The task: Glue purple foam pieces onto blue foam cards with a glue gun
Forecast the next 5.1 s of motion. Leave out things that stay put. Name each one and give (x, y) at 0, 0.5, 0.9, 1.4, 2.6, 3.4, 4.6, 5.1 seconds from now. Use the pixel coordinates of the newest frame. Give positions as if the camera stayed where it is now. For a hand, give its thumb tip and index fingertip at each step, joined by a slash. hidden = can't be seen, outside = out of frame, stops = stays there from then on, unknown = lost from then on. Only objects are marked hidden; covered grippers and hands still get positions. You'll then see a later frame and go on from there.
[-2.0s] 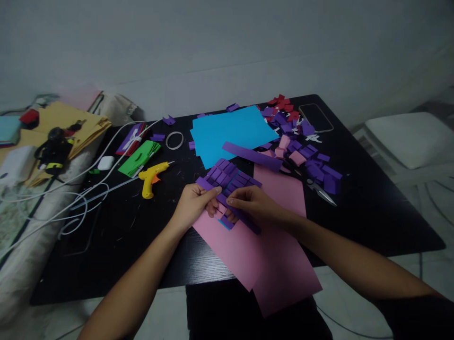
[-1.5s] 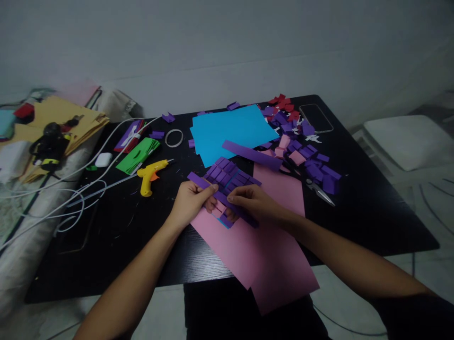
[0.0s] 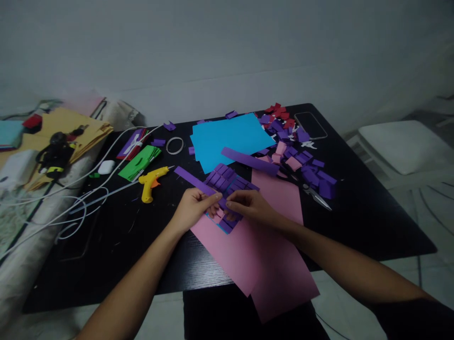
purple foam strip: (209, 193) (212, 197) (215, 200) (227, 224) (218, 201) (218, 200) (221, 186) (221, 186)
left hand: (225, 196)/(219, 206) (205, 182)/(203, 194) (194, 174)/(194, 182) (211, 183)/(208, 192) (211, 186)/(206, 185) (207, 184)/(203, 176) (207, 185)/(204, 185) (207, 185)/(203, 184)
right hand: (224, 204)/(227, 207) (223, 204)/(228, 209) (224, 207)/(225, 207) (224, 217)/(214, 215) (223, 209)/(227, 211) (225, 204)/(231, 204) (233, 187)/(235, 187) (233, 186)/(236, 184)

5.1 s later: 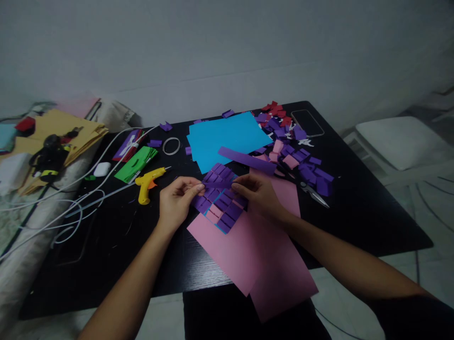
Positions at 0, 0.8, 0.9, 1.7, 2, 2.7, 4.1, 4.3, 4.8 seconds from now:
purple foam strip: (219, 186) (219, 186) (219, 185) (219, 199) (227, 208) (225, 207) stops
left hand: (204, 185)/(200, 184) (205, 184)/(200, 184) (206, 185)/(201, 185) (215, 193)/(208, 195) (221, 199)/(217, 198) (223, 196)/(217, 195) (222, 199)/(218, 189) (223, 201)/(221, 192) (222, 200)/(220, 194)
right hand: (231, 185)/(233, 184) (232, 183)/(235, 184) (232, 183)/(236, 183) (231, 200)/(224, 201) (223, 207)/(224, 199) (224, 201)/(224, 195) (227, 200)/(228, 190) (226, 201)/(227, 191) (225, 198)/(227, 196)

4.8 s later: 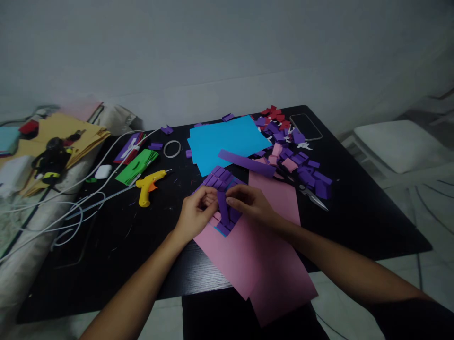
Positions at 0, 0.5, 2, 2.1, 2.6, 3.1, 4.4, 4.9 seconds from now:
purple foam strip: (223, 208) (224, 206) (226, 203) (226, 202) (225, 204) (223, 207) (230, 189) (233, 188)
left hand: (221, 203)/(219, 197) (218, 198)/(216, 197) (214, 197)/(220, 199) (213, 197)/(220, 199) (215, 197)/(221, 198) (216, 198)/(221, 197) (228, 204)/(225, 205) (231, 206)/(227, 206)
right hand: (225, 201)/(226, 199) (227, 194)/(232, 200) (226, 195)/(232, 202) (226, 195)/(232, 202) (224, 197)/(231, 204) (223, 199)/(227, 203) (236, 182)/(234, 184) (240, 178)/(239, 179)

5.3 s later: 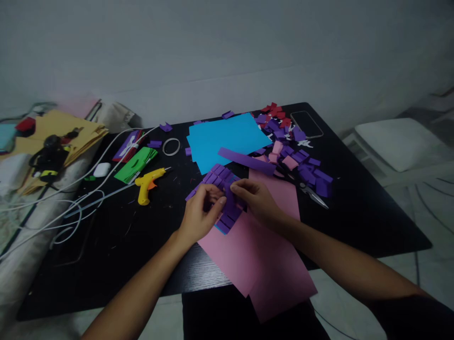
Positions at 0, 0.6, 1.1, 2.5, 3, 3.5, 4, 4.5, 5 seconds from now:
purple foam strip: (229, 196) (228, 211) (215, 198) (219, 193) (216, 191) (219, 190) (219, 190) (223, 202) (222, 199)
left hand: (224, 199)/(220, 193) (225, 197)/(222, 199) (203, 183)/(204, 187) (212, 200)/(206, 199) (209, 194)/(204, 184) (209, 192)/(205, 186) (209, 190)/(205, 186) (220, 200)/(218, 193) (217, 197)/(215, 198)
right hand: (230, 187)/(231, 191) (224, 197)/(230, 198) (221, 212)/(227, 202) (229, 192)/(229, 184) (230, 195)/(228, 189) (233, 191)/(229, 187) (232, 190)/(230, 186) (224, 199)/(223, 199) (226, 196)/(226, 198)

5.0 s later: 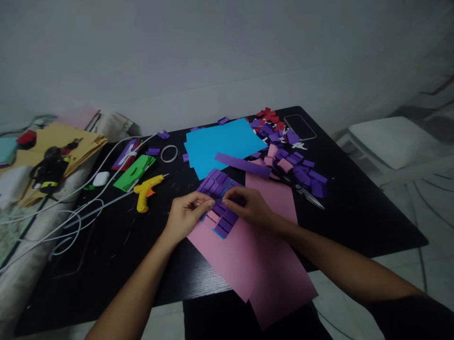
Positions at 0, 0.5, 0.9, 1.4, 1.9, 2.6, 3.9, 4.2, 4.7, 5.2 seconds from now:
purple foam strip: (219, 204) (214, 194) (216, 197) (219, 196) (219, 197) (223, 194) (215, 200) (216, 201) (218, 205) (219, 206)
left hand: (215, 202)/(213, 203) (203, 191)/(200, 194) (208, 194)/(204, 198) (213, 196)/(215, 191) (215, 198)/(215, 192) (213, 198)/(213, 193) (218, 202)/(215, 197) (217, 201)/(214, 196) (215, 201)/(215, 196) (213, 200)/(214, 198)
right hand: (224, 201)/(224, 202) (225, 193)/(230, 196) (224, 203)/(223, 193) (220, 205)/(217, 195) (220, 201)/(217, 196) (224, 191)/(222, 196) (221, 202)/(216, 197) (221, 202)/(217, 199) (222, 205)/(215, 199) (222, 208)/(220, 200)

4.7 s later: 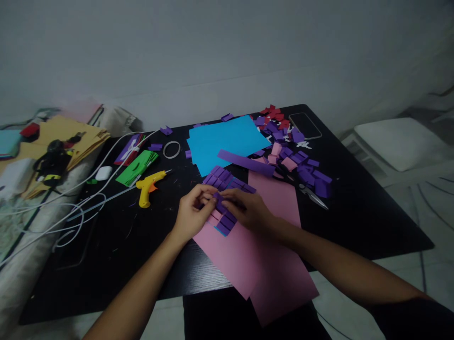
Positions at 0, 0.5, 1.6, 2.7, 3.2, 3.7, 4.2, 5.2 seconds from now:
purple foam strip: (220, 202) (221, 203) (239, 178) (228, 190) (227, 192) hidden hidden hidden
yellow glue gun: (148, 185) (148, 185) (149, 183) (178, 178) (194, 184) (175, 174) (197, 193) (212, 200)
left hand: (217, 198)/(217, 193) (215, 197)/(216, 195) (165, 183)/(149, 192) (190, 184)/(183, 195) (204, 190)/(193, 203) (190, 179)/(188, 184) (209, 197)/(204, 198) (216, 203)/(209, 206)
right hand: (224, 202)/(218, 196) (224, 205)/(222, 197) (242, 178)/(238, 177) (231, 192)/(229, 192) (229, 192)/(223, 192) (249, 168)/(247, 170) (241, 179)/(235, 177) (239, 182)/(234, 180)

